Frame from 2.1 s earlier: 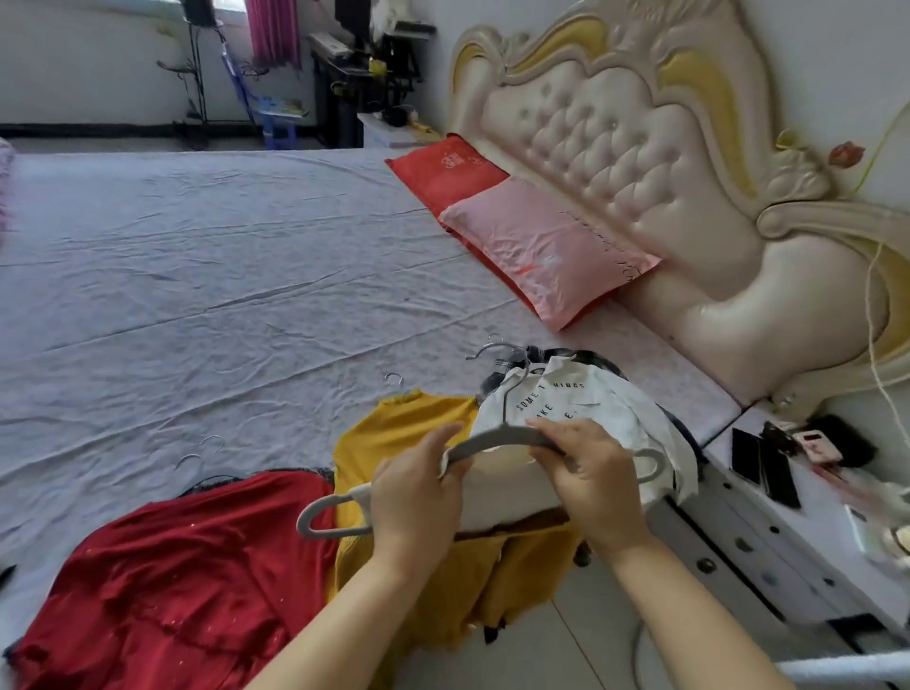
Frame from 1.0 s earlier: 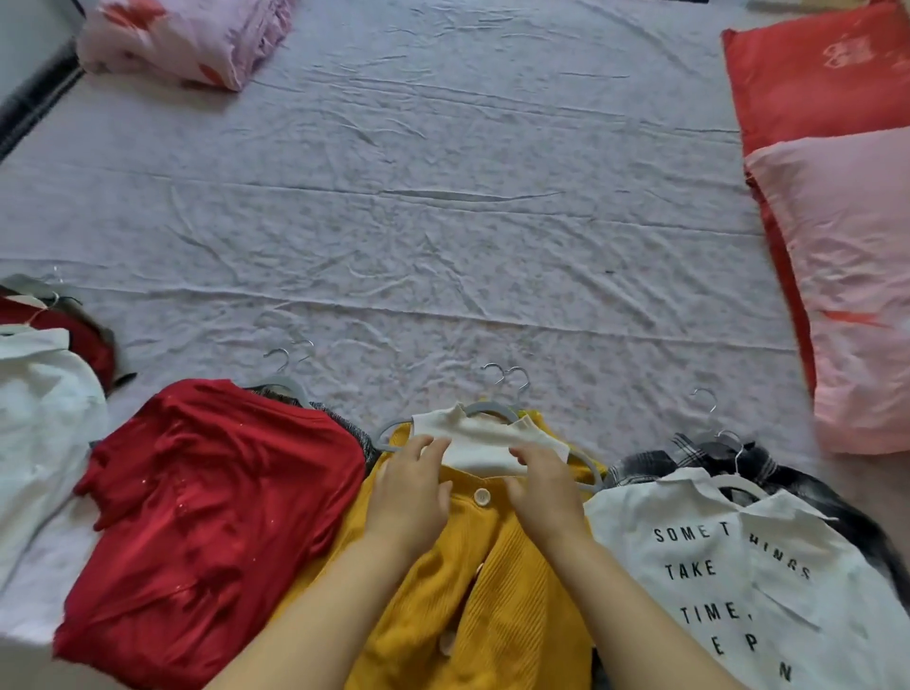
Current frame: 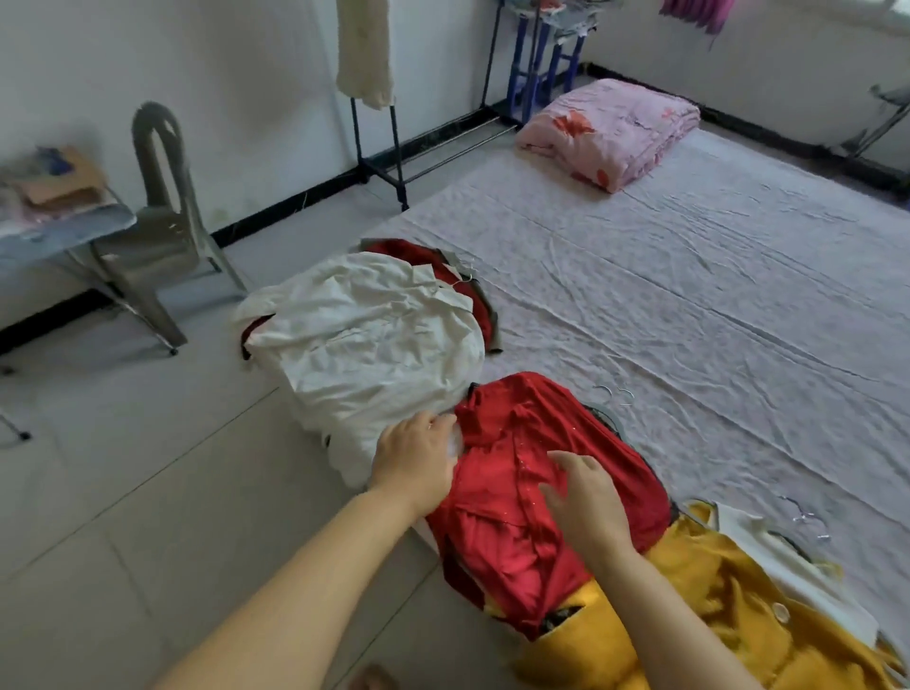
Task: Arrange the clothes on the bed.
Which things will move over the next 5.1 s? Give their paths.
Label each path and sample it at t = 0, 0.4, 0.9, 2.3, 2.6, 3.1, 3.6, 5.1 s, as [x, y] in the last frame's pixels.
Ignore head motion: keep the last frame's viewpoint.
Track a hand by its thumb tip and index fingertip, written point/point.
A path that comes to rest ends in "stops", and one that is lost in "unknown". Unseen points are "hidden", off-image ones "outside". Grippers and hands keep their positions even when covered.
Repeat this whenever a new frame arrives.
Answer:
plain white button-up shirt on hanger: [370, 349] [370, 349] [370, 349] [376, 371] [378, 382] [375, 352] [315, 313] outside
left hand: [458, 448]/[454, 405] [316, 390]/[315, 356] [274, 272]/[281, 252] [388, 243]/[400, 237] [386, 257]/[397, 250] [381, 228]/[397, 210] [320, 196]/[346, 165] outside
right hand: [541, 482]/[548, 447] [403, 410]/[412, 380] [346, 300]/[357, 285] [438, 273]/[444, 278] [453, 290]/[457, 294] [426, 257]/[426, 256] [325, 211]/[321, 192] outside

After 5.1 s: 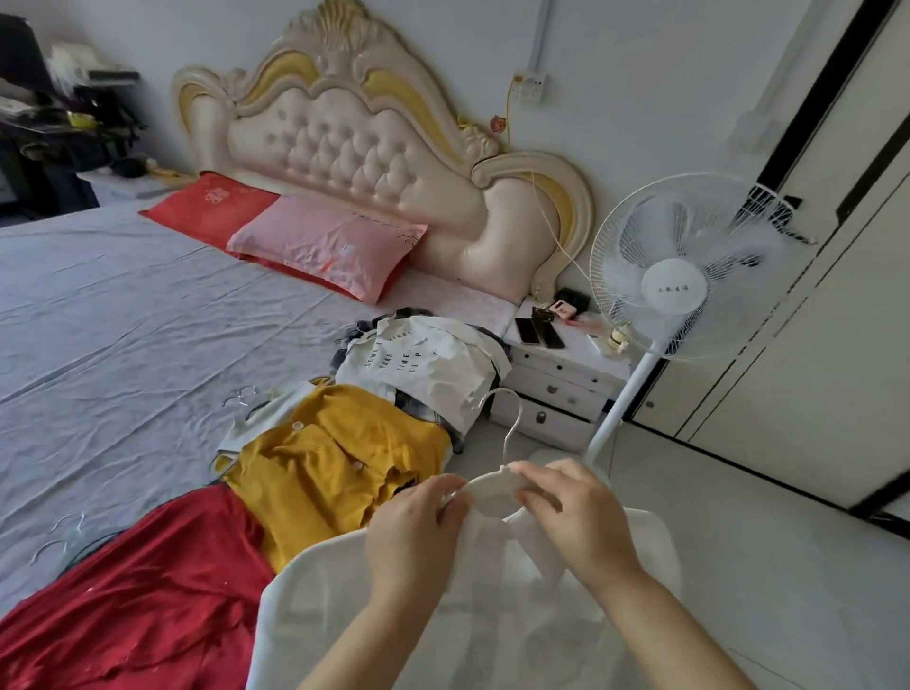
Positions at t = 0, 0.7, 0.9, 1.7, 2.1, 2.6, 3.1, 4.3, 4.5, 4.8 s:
plain white button-up shirt on hanger: [483, 626] [501, 446] [497, 418] [447, 357] [429, 377] [416, 393] stops
left hand: [462, 485]/[465, 476] [488, 307]/[482, 300] [485, 285]/[477, 277] [423, 260]/[408, 252] [387, 280]/[366, 276] [374, 293]/[354, 290] [354, 307]/[330, 305] outside outside outside
right hand: [515, 496]/[506, 467] [515, 308]/[509, 291] [506, 281]/[501, 266] [429, 249]/[422, 242] [388, 277]/[381, 276] [393, 299]/[384, 301] [366, 306]/[352, 306] outside outside outside

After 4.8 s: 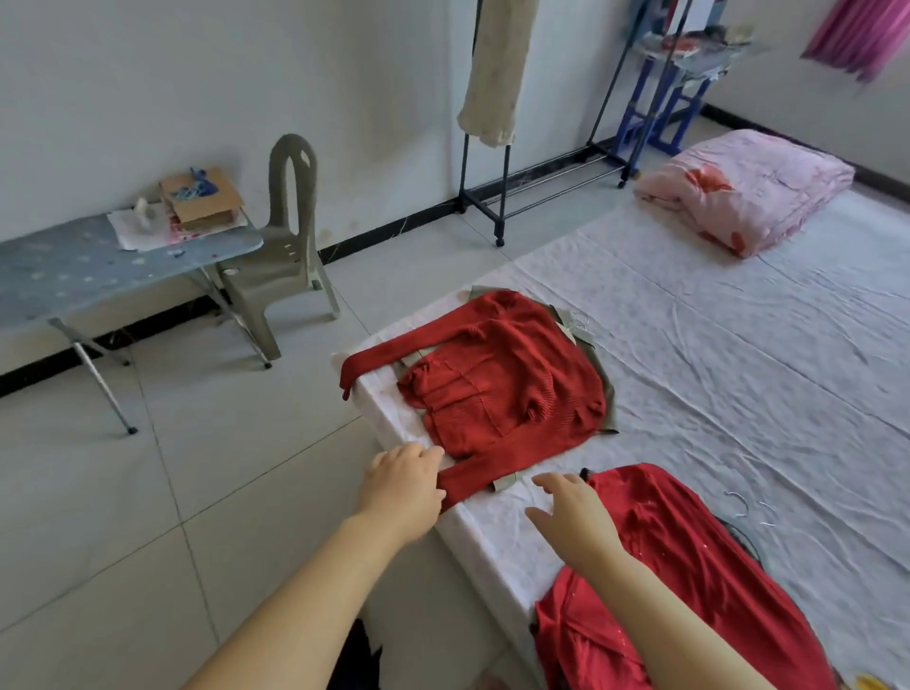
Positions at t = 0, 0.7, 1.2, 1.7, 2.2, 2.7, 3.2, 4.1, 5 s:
dark red ribbed sweater on hanger: [498, 384] [498, 384] [498, 384] [498, 384] [497, 378] [498, 323] [438, 284] outside outside
left hand: [445, 478]/[442, 437] [419, 332]/[428, 314] [478, 296]/[488, 283] [500, 315]/[509, 305] [496, 317]/[506, 309] [498, 268]/[512, 256] [450, 229]/[463, 235] outside outside
right hand: [526, 503]/[533, 470] [469, 381]/[487, 368] [520, 330]/[532, 328] [559, 334]/[569, 334] [576, 325]/[574, 332] [558, 275]/[556, 277] [478, 249]/[480, 246] outside unknown

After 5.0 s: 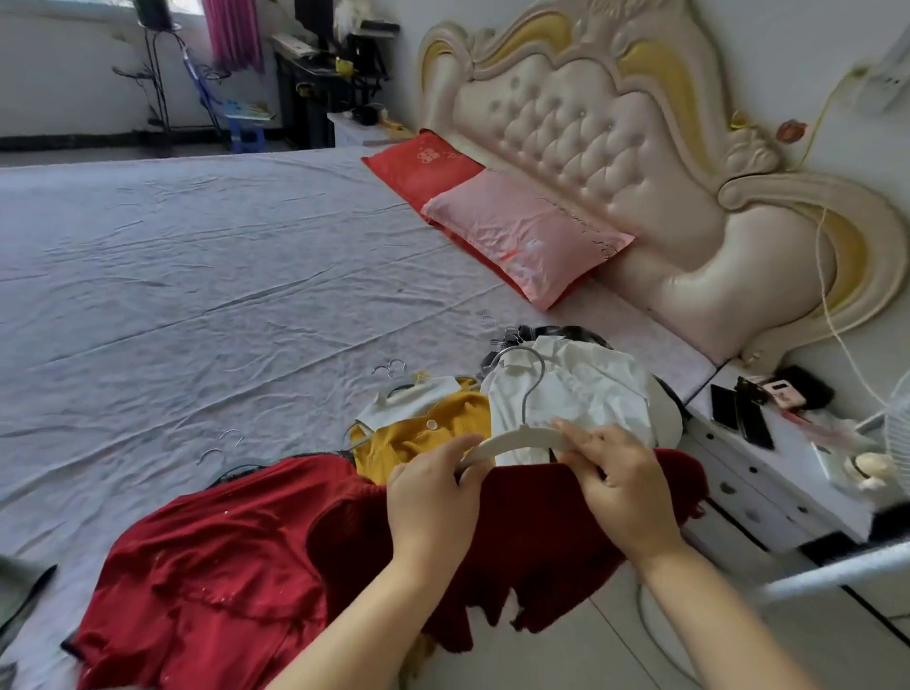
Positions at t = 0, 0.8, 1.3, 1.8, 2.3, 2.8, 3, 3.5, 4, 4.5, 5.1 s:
dark red ribbed sweater on hanger: [512, 541] [460, 445] [397, 448] stops
left hand: [483, 452]/[482, 426] [413, 368]/[394, 351] [398, 379]/[377, 366] [341, 417]/[311, 401] outside outside outside outside [40, 573]/[46, 536] [131, 543]/[128, 519] [127, 562]/[124, 537]
right hand: [561, 459]/[555, 412] [438, 352]/[424, 326] [430, 384]/[417, 365] [388, 402]/[367, 379] [206, 644]/[164, 600] outside outside outside [172, 521]/[186, 485] [234, 466]/[244, 460] [215, 479]/[233, 464]

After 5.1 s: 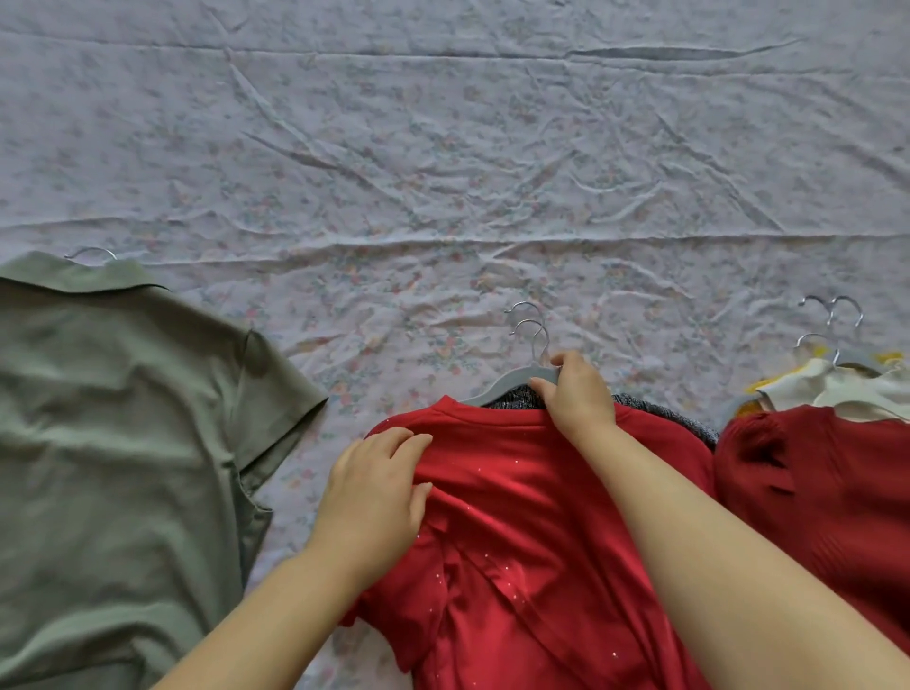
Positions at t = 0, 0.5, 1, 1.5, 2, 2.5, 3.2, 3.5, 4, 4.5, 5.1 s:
red sparkly top and grey knit on hangers: [533, 548] [533, 564] outside hidden hidden hidden outside outside stops
left hand: [425, 490]/[426, 438] [420, 487]/[418, 434] [406, 542]/[374, 410] unknown
right hand: [531, 378]/[555, 362] [533, 372]/[539, 379] [526, 483]/[531, 506] unknown

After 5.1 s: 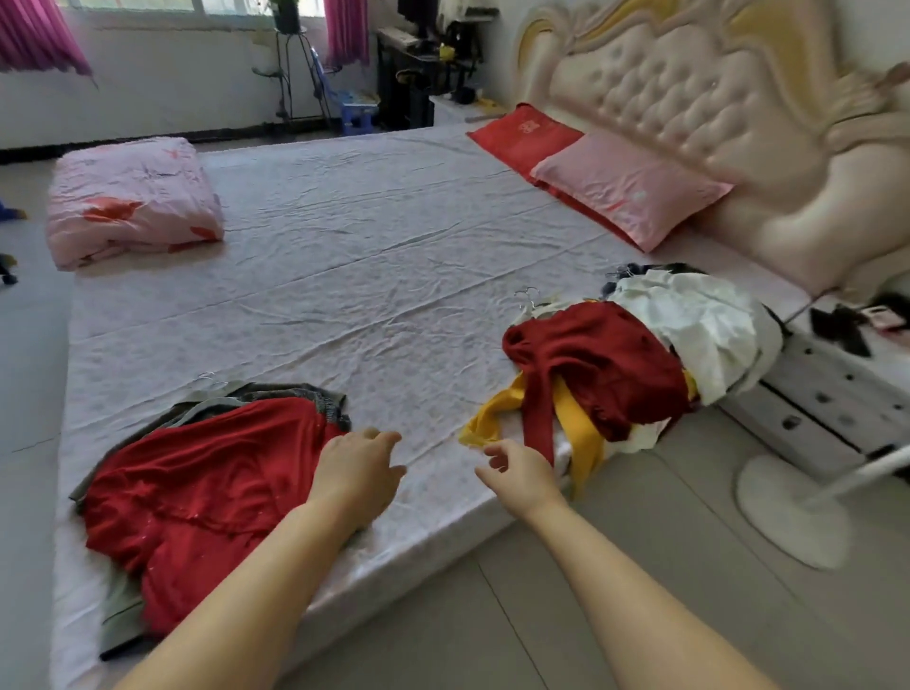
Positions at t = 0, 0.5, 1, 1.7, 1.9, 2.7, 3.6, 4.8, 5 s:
plain white button-up shirt on hanger: [697, 324] [697, 324] [697, 324] [697, 324] [697, 324] [697, 324] [668, 346] [656, 340] [659, 335]
left hand: [409, 453]/[402, 417] [660, 424]/[649, 406] [734, 344]/[728, 329] [769, 293]/[757, 285] [759, 284]/[745, 276] [689, 258]/[675, 255] [646, 282]/[636, 279] [627, 282]/[617, 280] [626, 278]/[617, 274]
right hand: [474, 461]/[485, 443] [736, 457]/[738, 441] [835, 397]/[839, 390] [842, 323]/[837, 317] [825, 307]/[819, 302] [720, 261]/[710, 261] [636, 280]/[634, 277] [618, 275]/[616, 271] [625, 270]/[622, 264]

